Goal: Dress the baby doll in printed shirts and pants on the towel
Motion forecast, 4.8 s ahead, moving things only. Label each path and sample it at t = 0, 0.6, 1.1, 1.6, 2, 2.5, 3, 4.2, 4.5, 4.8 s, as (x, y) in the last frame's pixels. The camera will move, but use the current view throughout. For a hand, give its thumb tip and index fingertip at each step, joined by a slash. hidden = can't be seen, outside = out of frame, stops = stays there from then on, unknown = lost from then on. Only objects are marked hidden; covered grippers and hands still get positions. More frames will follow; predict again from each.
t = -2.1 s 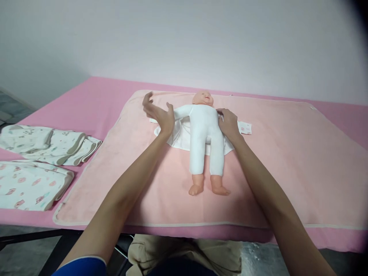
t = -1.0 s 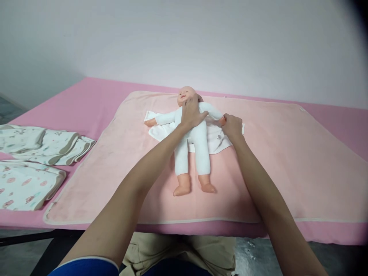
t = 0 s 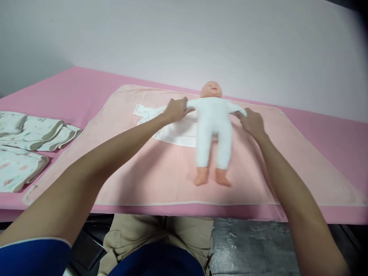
baby doll with white cloth body: (213, 120) (285, 143) stops
white baby shirt with pink print: (184, 129) (184, 129) (184, 129) (183, 127) (179, 127) (176, 149) (176, 154) (164, 156) (161, 173) (162, 179)
left hand: (199, 107)/(187, 106) (257, 132)/(257, 130) (184, 127)/(182, 125) (159, 111)/(158, 111) (155, 139)/(157, 130) (144, 160)/(149, 156) (166, 130)/(163, 124) (145, 37)/(125, 64) (158, 63)/(147, 78) (172, 85)/(160, 93)

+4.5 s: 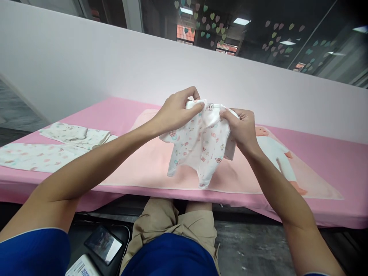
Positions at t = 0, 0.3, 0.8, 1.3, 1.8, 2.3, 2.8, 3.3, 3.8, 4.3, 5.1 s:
white baby shirt with pink print: (200, 140) (200, 142) (203, 145) (200, 143) (203, 139) (192, 144) (147, 144) (46, 156) (69, 155) stops
white baby shirt with green print: (65, 133) (65, 133) (65, 133) (65, 133) (65, 133) (65, 133) (65, 133) (65, 133) (69, 134) (87, 113) (202, 129)
left hand: (202, 105)/(196, 108) (206, 110)/(201, 112) (226, 107)/(212, 111) (225, 103)/(216, 99) (230, 101)/(220, 95) (218, 105)/(216, 100) (126, 103)/(131, 101) (20, 134)/outside (69, 133)/(60, 143) (99, 108)/(92, 107) (212, 124)/(205, 120)
right hand: (220, 112)/(235, 126) (213, 115)/(225, 131) (212, 122)/(211, 125) (200, 168)/(197, 157) (211, 136)/(225, 119) (189, 158)/(184, 146) (156, 161)/(153, 153) (79, 151)/(98, 147) (138, 157)/(139, 157) (165, 147)/(165, 147) (209, 137)/(211, 127)

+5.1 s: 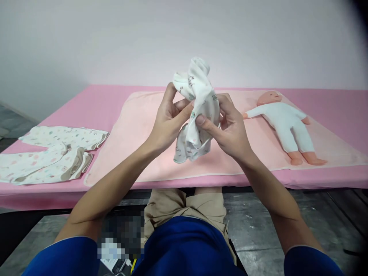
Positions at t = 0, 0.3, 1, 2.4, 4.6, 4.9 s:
white baby shirt with green print: (195, 107) (199, 101) (185, 133) (183, 120) stops
left hand: (199, 98)/(192, 93) (185, 98)/(164, 95) (162, 124)/(156, 121) (178, 111)/(172, 111) (182, 116)/(181, 114) (176, 112)/(176, 110)
right hand: (197, 119)/(199, 103) (230, 100)/(226, 100) (213, 123)/(219, 121) (190, 127)/(192, 126) (188, 138)/(189, 134) (177, 131)/(176, 123)

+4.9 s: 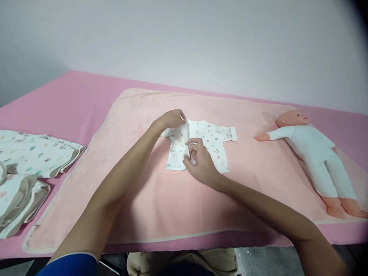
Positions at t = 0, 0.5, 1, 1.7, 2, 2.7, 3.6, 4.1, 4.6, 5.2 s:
baby doll with white cloth body: (311, 147) (311, 147) (311, 147) (311, 147) (311, 147) (311, 147) (311, 147) (311, 147) (309, 149) (223, 140)
left hand: (184, 125)/(184, 121) (171, 125)/(171, 121) (182, 125)/(183, 120) (204, 134)/(199, 135) (202, 130)/(198, 129) (218, 123)/(219, 127) (248, 146)/(246, 139) (277, 142)/(269, 136) (277, 142)/(269, 138) (184, 125)/(181, 121)
right hand: (186, 158)/(186, 146) (169, 170)/(160, 160) (169, 173)/(157, 168) (209, 164)/(215, 166) (206, 164)/(209, 163) (246, 163)/(248, 164) (282, 174)/(277, 162) unknown

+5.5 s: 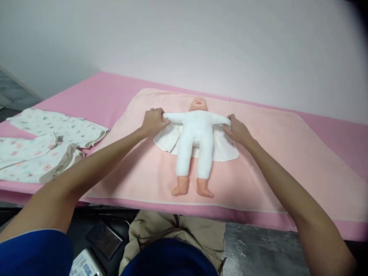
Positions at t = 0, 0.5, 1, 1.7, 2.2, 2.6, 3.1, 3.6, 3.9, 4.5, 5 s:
baby doll with white cloth body: (197, 130) (195, 127) (200, 131) (205, 130) (203, 132) (203, 132) (200, 130) (196, 130) (195, 130) (196, 132) (193, 129)
white baby shirt with green print: (178, 140) (179, 142) (180, 140) (182, 140) (182, 137) (182, 135) (182, 135) (178, 132) (179, 133) (178, 126) (196, 134)
left hand: (167, 121)/(165, 118) (177, 135)/(180, 131) (180, 137)/(179, 134) (178, 119)/(175, 121) (174, 114)/(170, 115) (175, 113)/(169, 114) (177, 110)/(175, 112) (182, 109)/(181, 111) (183, 112)/(181, 113) (223, 128)/(220, 123) (219, 119)/(212, 120)
right hand: (225, 126)/(227, 122) (189, 123)/(184, 112) (180, 120)/(185, 118) (192, 118)/(195, 117) (189, 119)/(191, 119) (184, 118)/(188, 117) (204, 117)/(204, 111) (211, 122)/(207, 113) (210, 124)/(209, 118) (210, 135)/(208, 138) (214, 131)/(218, 130)

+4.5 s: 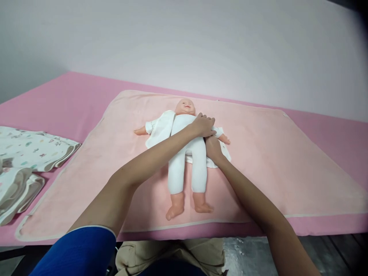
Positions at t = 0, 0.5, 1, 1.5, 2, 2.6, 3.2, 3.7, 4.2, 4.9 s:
white baby shirt with green print: (167, 132) (187, 140) (189, 140) (188, 138) (188, 139) (187, 137) (187, 141) (190, 133) stops
left hand: (215, 132)/(212, 126) (211, 123)/(204, 124) (214, 130)/(203, 130) (206, 123)/(210, 118) (153, 143)/(144, 142) (166, 157)/(164, 151) (155, 156)/(156, 143) (167, 126)/(161, 123) (148, 125)/(155, 121) unknown
right hand: (202, 140)/(201, 143) (207, 135)/(210, 133) (224, 125)/(225, 129) (209, 118)/(212, 122) (218, 151)/(226, 153) (207, 161)/(210, 157) (219, 156)/(220, 150) (216, 129)/(217, 129) (225, 133)/(218, 129) (228, 125)/(223, 121)

